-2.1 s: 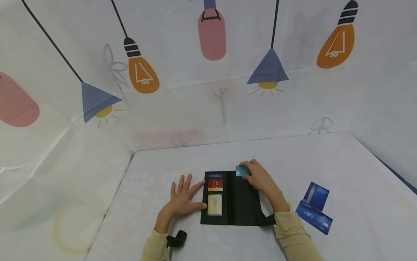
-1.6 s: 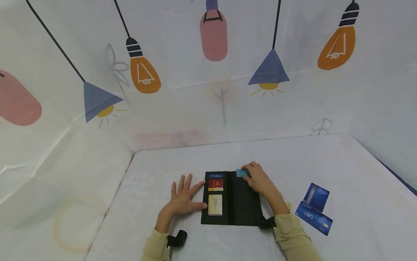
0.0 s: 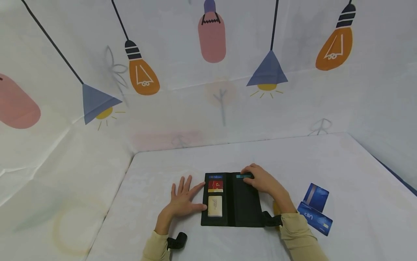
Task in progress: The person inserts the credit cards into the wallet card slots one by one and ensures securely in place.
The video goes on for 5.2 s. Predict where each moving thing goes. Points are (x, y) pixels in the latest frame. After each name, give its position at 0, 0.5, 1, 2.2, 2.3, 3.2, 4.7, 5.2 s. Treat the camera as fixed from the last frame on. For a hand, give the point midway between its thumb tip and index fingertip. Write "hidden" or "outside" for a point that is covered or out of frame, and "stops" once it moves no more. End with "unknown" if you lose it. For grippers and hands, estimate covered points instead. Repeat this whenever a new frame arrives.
dark blue striped credit card: (316, 198) (316, 198) (316, 198) (320, 181) (321, 183) (326, 184) (312, 169) (300, 167)
right hand: (244, 179) (261, 177) (281, 187) (317, 186) (318, 185) (329, 178) (320, 164) (307, 162)

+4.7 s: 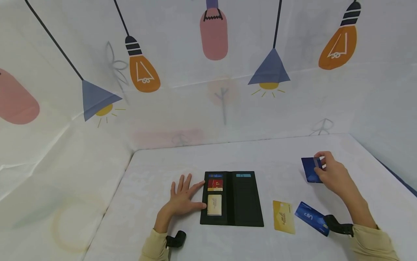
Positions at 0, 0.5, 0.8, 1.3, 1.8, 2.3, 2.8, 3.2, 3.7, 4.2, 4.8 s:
dark blue striped credit card: (313, 170) (301, 167) (292, 165) (277, 164) (263, 162) (255, 162) (246, 165) (244, 168) stops
right hand: (321, 165) (308, 162) (298, 160) (283, 159) (269, 158) (261, 157) (252, 161) (249, 164) (249, 166) stops

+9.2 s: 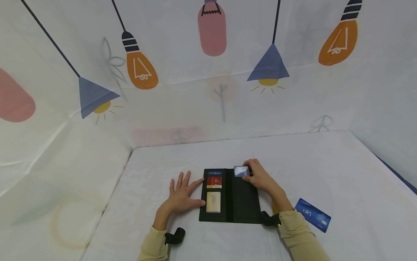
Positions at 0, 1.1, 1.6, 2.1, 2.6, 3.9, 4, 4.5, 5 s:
gold credit card: (274, 207) (274, 207) (274, 207) (274, 207) (274, 207) (274, 207) (283, 218) (286, 217) (284, 205)
right hand: (245, 173) (245, 178) (245, 179) (244, 180) (247, 183) (269, 205) (271, 207) (275, 211) (279, 203)

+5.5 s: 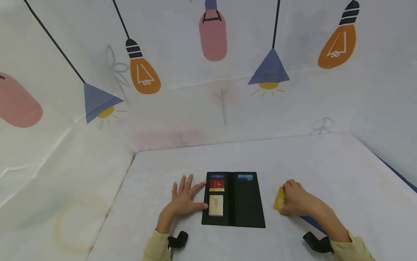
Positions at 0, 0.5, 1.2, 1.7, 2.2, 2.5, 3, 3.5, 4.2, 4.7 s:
gold credit card: (283, 200) (284, 195) (283, 191) (282, 189) (279, 187) (278, 185) (269, 175) (257, 169) (246, 170) (245, 171)
right hand: (285, 204) (285, 198) (282, 185) (282, 183) (279, 180) (279, 178) (271, 168) (260, 163) (247, 166) (245, 167)

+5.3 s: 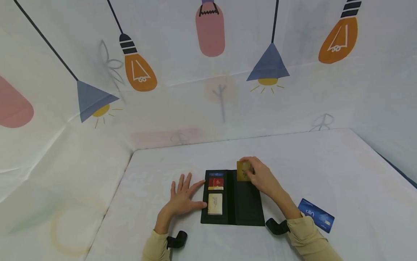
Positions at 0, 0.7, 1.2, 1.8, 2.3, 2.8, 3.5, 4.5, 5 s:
right hand: (245, 167) (243, 171) (242, 173) (242, 173) (242, 173) (242, 172) (244, 174) stops

